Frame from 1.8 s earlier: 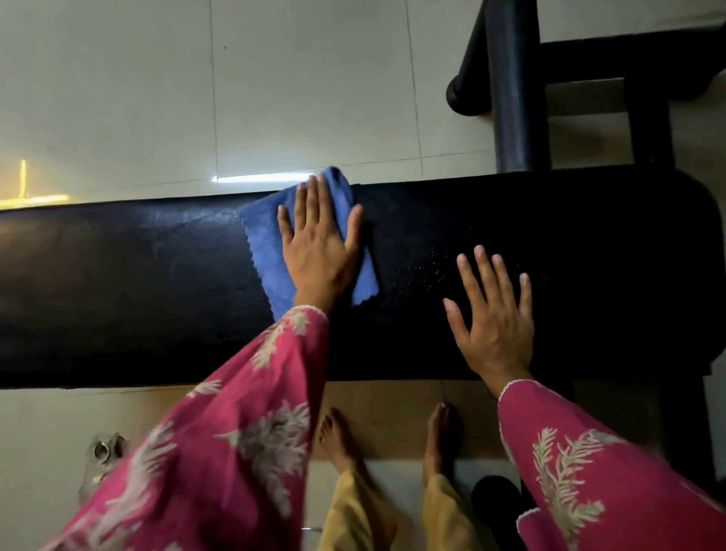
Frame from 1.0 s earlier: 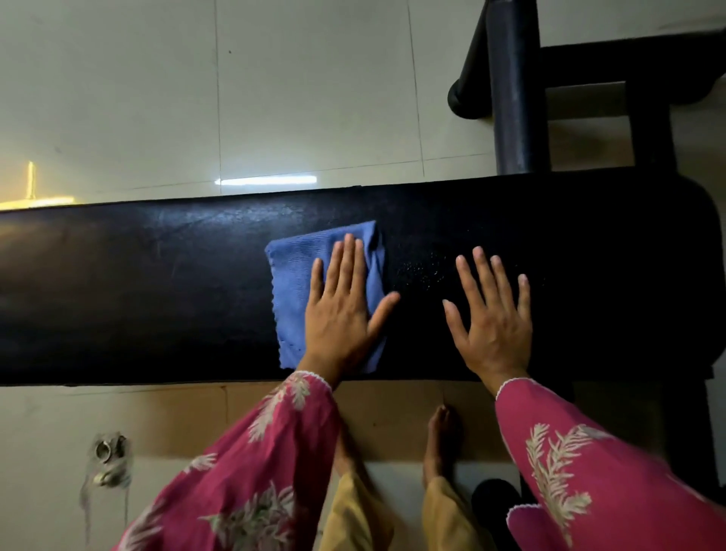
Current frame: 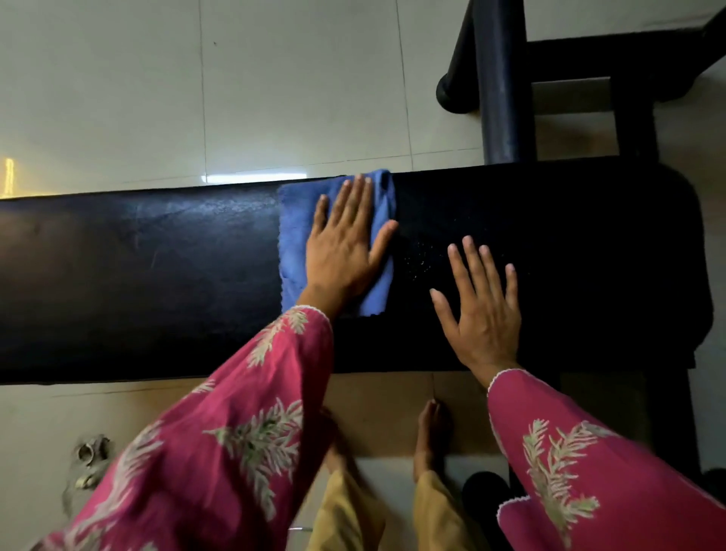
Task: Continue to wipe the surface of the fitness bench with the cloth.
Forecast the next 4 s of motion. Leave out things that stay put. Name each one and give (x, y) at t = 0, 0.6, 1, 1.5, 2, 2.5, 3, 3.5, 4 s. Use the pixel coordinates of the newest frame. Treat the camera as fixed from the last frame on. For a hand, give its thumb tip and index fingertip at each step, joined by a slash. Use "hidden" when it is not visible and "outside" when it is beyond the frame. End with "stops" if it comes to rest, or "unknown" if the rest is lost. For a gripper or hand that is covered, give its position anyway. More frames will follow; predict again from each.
blue cleaning cloth: (337, 242) (369, 244) (347, 273) (356, 278) (357, 281) (429, 250) (471, 247) (461, 222) (490, 241)
left hand: (390, 221)/(361, 180) (424, 233)/(396, 189) (402, 255)/(365, 223) (409, 258)/(372, 223) (273, 236)/(247, 206) (284, 231)/(248, 202) (373, 220)/(336, 188) stops
right hand: (436, 285)/(457, 243) (467, 280)/(493, 239) (467, 280)/(493, 241) (468, 280)/(493, 241) (313, 280)/(323, 236) (386, 234)/(416, 196) (434, 231)/(453, 192) (420, 211)/(431, 171) (454, 224)/(479, 192)

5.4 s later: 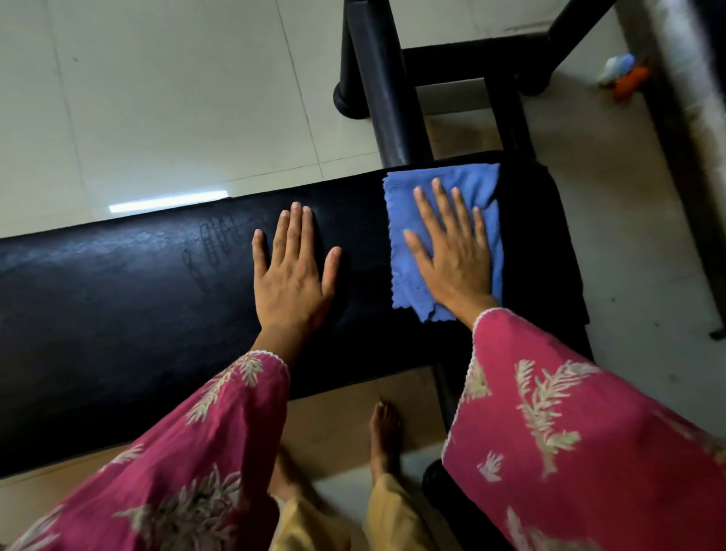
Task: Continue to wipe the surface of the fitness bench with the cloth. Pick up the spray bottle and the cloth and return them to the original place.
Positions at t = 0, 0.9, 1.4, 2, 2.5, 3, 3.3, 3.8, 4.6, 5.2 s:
blue cleaning cloth: (444, 239) (472, 209) (512, 222) (515, 203) (532, 259) (507, 269) (492, 265) (366, 313) outside outside
left hand: (334, 248)/(300, 207) (335, 240)/(299, 202) (384, 231)/(354, 187) (384, 231)/(354, 189) (384, 231)/(354, 189) (382, 233)/(353, 191) (379, 233)/(352, 190) (238, 262)/(241, 246) outside outside
right hand: (408, 228)/(422, 189) (444, 194)/(465, 158) (480, 213)/(510, 179) (484, 182)/(510, 152) (501, 251)/(528, 225) (477, 262)/(507, 232) (457, 256)/(486, 221) (345, 307)/(348, 301) outside outside

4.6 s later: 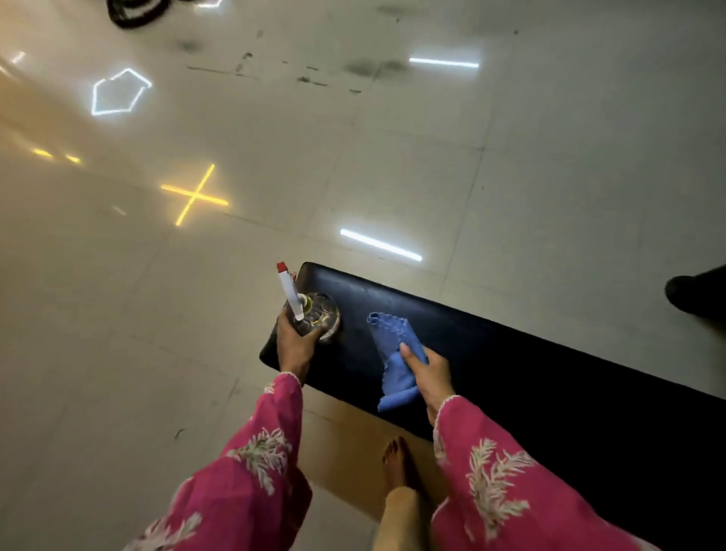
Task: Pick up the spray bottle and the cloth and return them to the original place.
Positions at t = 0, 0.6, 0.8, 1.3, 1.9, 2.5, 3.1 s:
blue cleaning cloth: (396, 358) (490, 420) (558, 513) outside outside outside outside
clear spray bottle with white head and red nozzle: (311, 311) (381, 346) (467, 400) outside outside outside outside
left hand: (328, 328)/(298, 310) (391, 349)/(377, 337) (479, 407)/(465, 386) outside outside outside outside
right hand: (400, 348)/(398, 348) (503, 407)/(498, 402) (584, 506)/(571, 496) outside outside outside outside

